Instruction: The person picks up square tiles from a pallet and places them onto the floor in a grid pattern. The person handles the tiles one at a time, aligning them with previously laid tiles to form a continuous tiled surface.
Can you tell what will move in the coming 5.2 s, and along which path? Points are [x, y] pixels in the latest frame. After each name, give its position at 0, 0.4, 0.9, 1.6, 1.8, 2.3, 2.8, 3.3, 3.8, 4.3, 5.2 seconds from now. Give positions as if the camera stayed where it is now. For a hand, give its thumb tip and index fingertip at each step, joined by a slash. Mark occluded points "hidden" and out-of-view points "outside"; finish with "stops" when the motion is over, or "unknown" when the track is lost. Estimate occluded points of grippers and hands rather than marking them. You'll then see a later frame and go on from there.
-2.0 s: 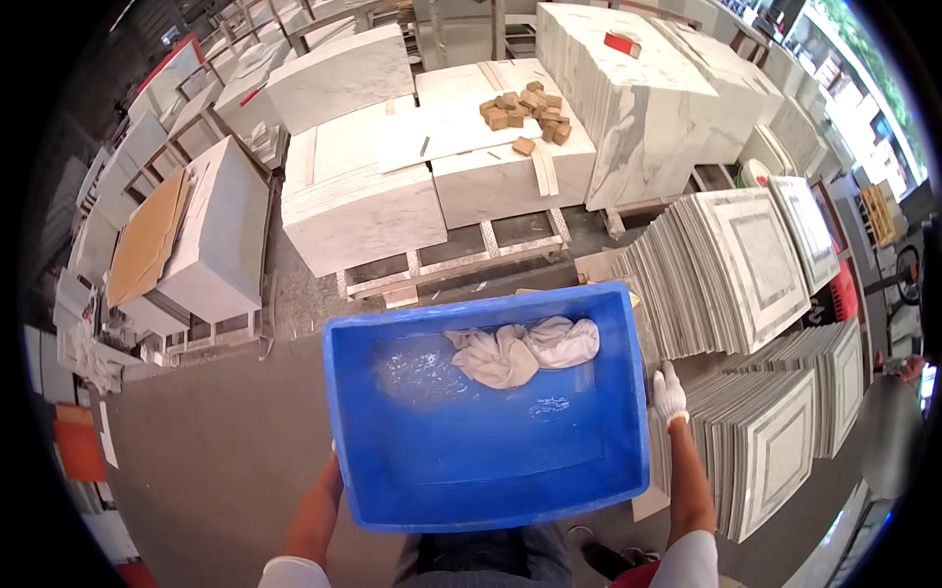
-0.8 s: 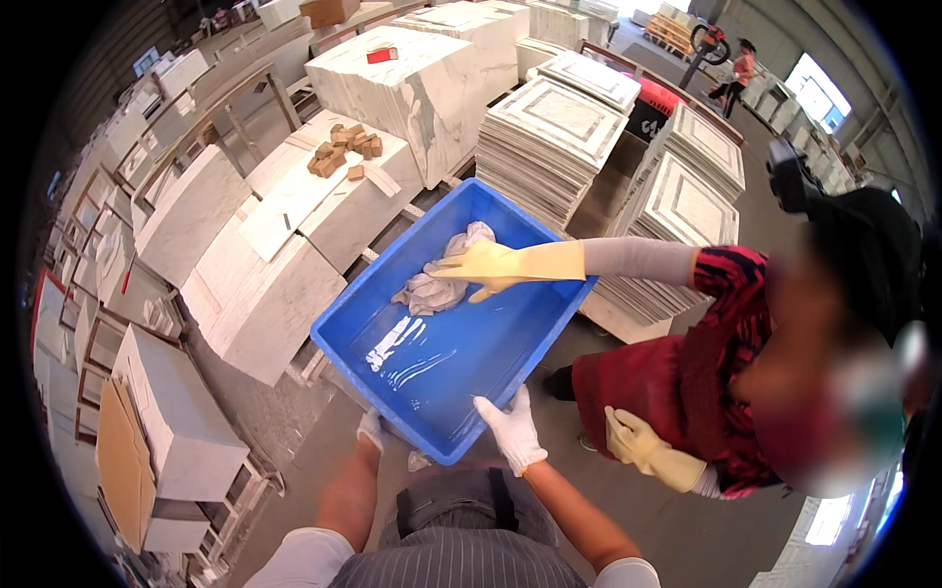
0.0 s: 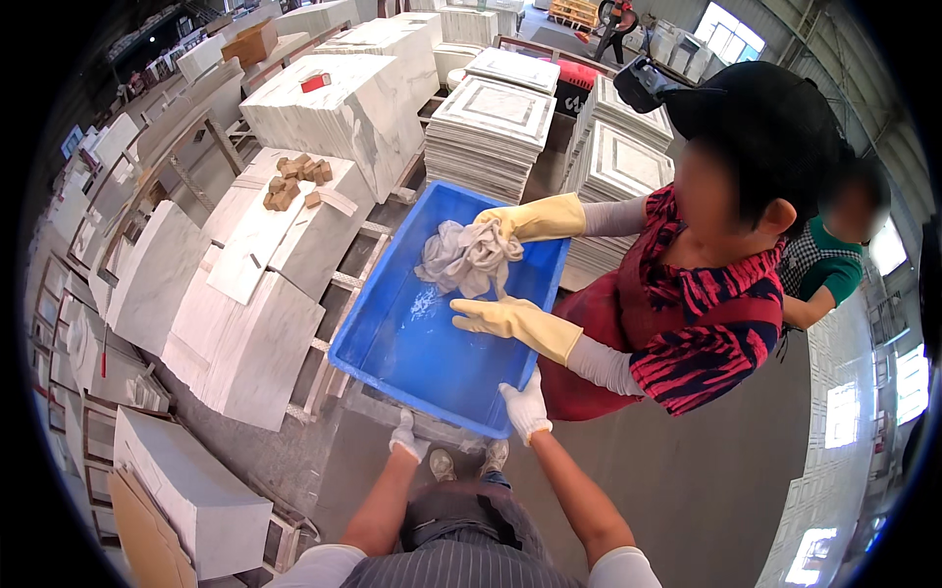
blue plastic tub: [450, 312] [439, 351] [448, 364] [445, 361] [442, 361] [436, 354] [441, 355] [427, 403] [433, 415] [430, 408] [427, 418]
left hand: [405, 411]/[415, 408] [402, 450]/[415, 444] [410, 457]/[423, 456] [400, 471]/[405, 469] [401, 470]/[406, 466] [401, 465]/[409, 460] [391, 472]/[400, 470] [374, 514]/[383, 507] [377, 522]/[390, 525] [303, 491]/[311, 492] [302, 514]/[297, 495]
right hand: [503, 388]/[528, 364] [497, 439]/[530, 412] [499, 449]/[530, 425] [486, 485]/[523, 453] [501, 486]/[533, 459] [500, 486]/[529, 460] [482, 496]/[508, 470] [455, 545]/[489, 522] [452, 554]/[489, 531] [462, 547]/[495, 523] [458, 562]/[490, 539]

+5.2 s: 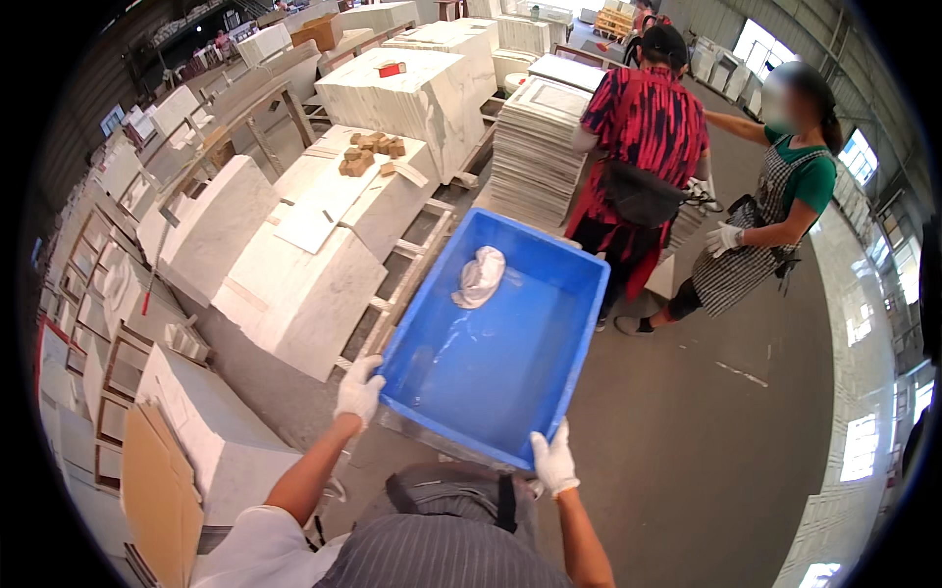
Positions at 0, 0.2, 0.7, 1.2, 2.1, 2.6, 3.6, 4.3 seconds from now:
blue plastic tub: [495, 335] [489, 337] [446, 355] stops
left hand: [379, 381]/[378, 360] [393, 385]/[388, 365] [739, 522]/[741, 510] [824, 548]/[831, 541] [768, 409]/[766, 397] [733, 408]/[735, 388] [805, 384]/[801, 371] [797, 384]/[791, 370]
right hand: [536, 435]/[566, 414] [545, 440]/[569, 416] [641, 503]/[653, 488] [639, 540]/[642, 535] [692, 470]/[691, 473] [707, 442]/[705, 445] [774, 398]/[771, 401] [766, 397]/[763, 401]

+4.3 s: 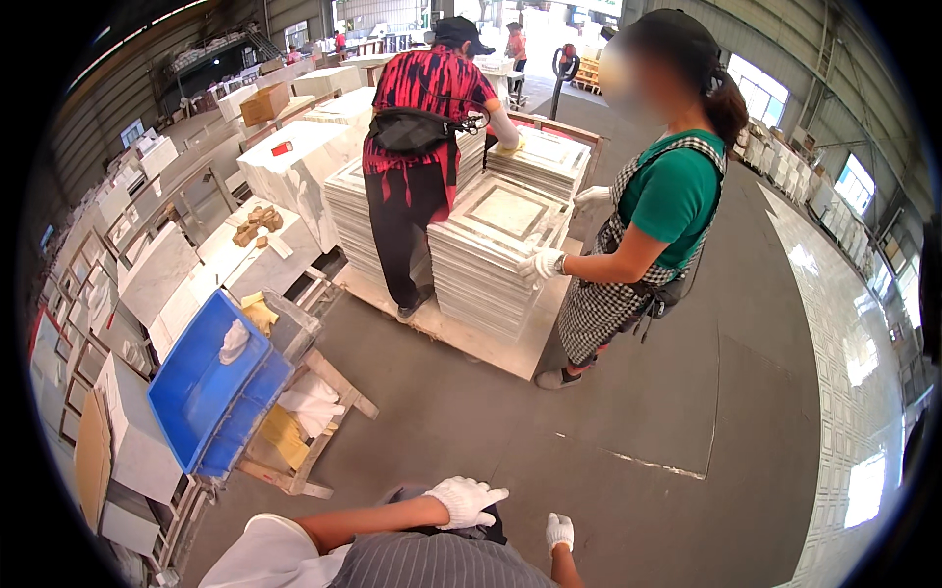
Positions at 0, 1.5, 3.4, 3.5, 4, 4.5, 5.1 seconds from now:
left hand: [493, 520]/[501, 492] [564, 536]/[573, 504] [728, 356]/[720, 348] [765, 361]/[754, 358] [779, 294]/[770, 293] [759, 231]/[757, 237] [751, 213]/[743, 215]
right hand: [551, 513]/[554, 516] [572, 525]/[576, 525] [700, 466]/[698, 469] [745, 449]/[741, 454] [771, 313]/[767, 316] [764, 349]/[765, 351] [749, 224]/[747, 227]

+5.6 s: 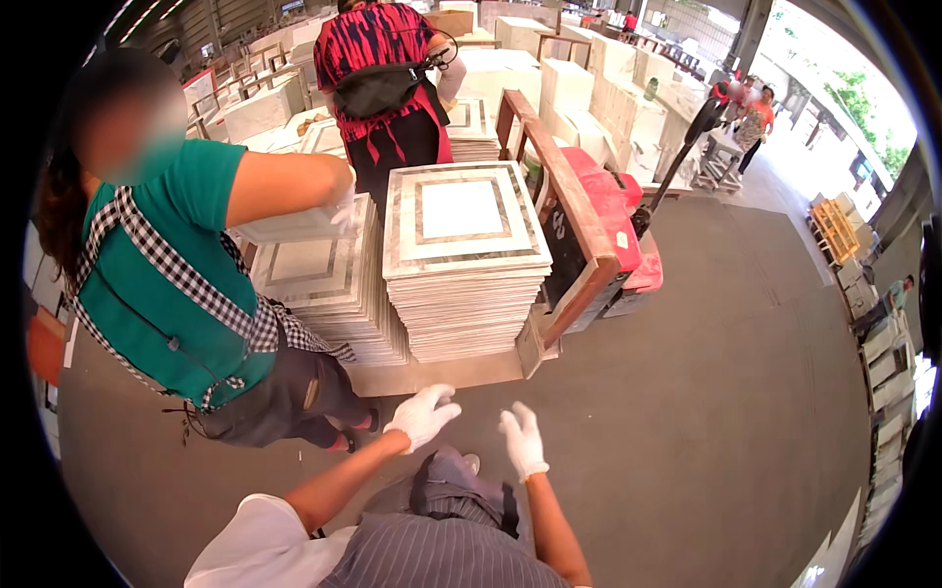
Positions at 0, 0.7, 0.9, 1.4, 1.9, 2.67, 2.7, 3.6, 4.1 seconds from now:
square marble tile with gray borders: [462, 212] [465, 216] [467, 221] [466, 223] [471, 217] [473, 196] [473, 192] [472, 139] [472, 116]
left hand: [460, 405]/[451, 388] [435, 246]/[407, 240] [436, 243]/[410, 241] [414, 255]/[397, 264] [414, 240]/[407, 249] [395, 166]/[381, 180] [394, 154]/[380, 168] [463, 81]/[462, 66] [474, 54]/[462, 46]
right hand: [511, 412]/[523, 402] [567, 248]/[577, 240] [568, 249]/[578, 241] [569, 238]/[575, 239] [561, 223]/[568, 232] [584, 141]/[570, 157] [583, 133]/[568, 149] [569, 66]/[560, 81] [559, 49]/[551, 64]

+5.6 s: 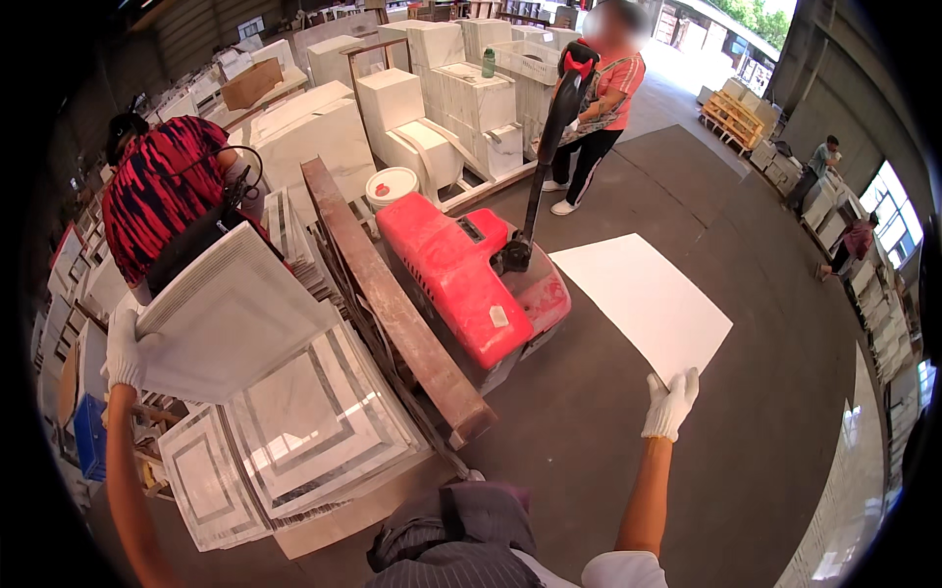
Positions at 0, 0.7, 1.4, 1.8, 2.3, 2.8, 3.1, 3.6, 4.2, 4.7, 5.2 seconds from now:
square marble tile with gray borders: [228, 320] [234, 334] [244, 380] [291, 366] [296, 434] [301, 434] [322, 443] [326, 464] outside outside outside
white and tan paper separator sheet: [651, 298] [565, 230] stops
left hand: [151, 341]/[137, 324] [162, 367]/[143, 347] [193, 385]/[184, 381] [175, 461]/[190, 457] [236, 465]/[246, 454] [241, 481]/[250, 465] [262, 491]/[269, 471] [283, 516]/[284, 503] outside outside unknown
right hand: [683, 376]/[694, 367] [565, 339]/[538, 335] [309, 313]/[325, 280] [372, 312]/[382, 295] [429, 378]/[429, 368] [367, 368]/[361, 380] [382, 394]/[391, 396] [368, 430]/[380, 427] [386, 520]/[402, 500] outside outside

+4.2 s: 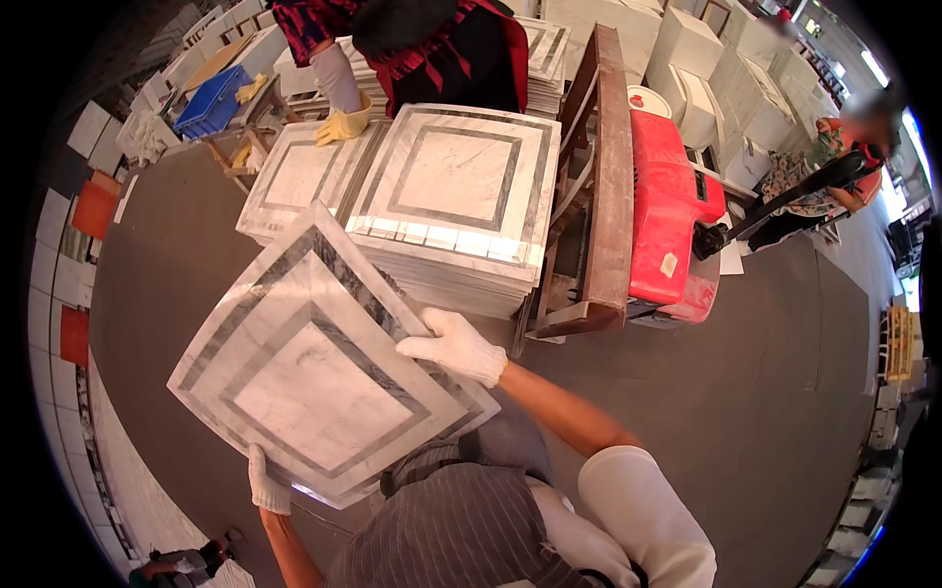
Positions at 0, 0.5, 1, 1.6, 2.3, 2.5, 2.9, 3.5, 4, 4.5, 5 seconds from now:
square marble tile with gray borders: [324, 390] [255, 457] [241, 512] [229, 493] [269, 539] [297, 557] outside outside outside outside outside
left hand: [253, 447]/[265, 434] [231, 506]/[238, 495] [246, 554]/[251, 545] [239, 550]/[250, 543] [237, 560]/[244, 546] [254, 569]/[258, 553] outside outside outside outside outside
right hand: [400, 348]/[429, 343] [288, 438]/[312, 413] [230, 481]/[246, 461] [208, 448]/[223, 431] [291, 534]/[315, 522] [337, 562]/[359, 548] outside/[449, 574] outside outside outside outside

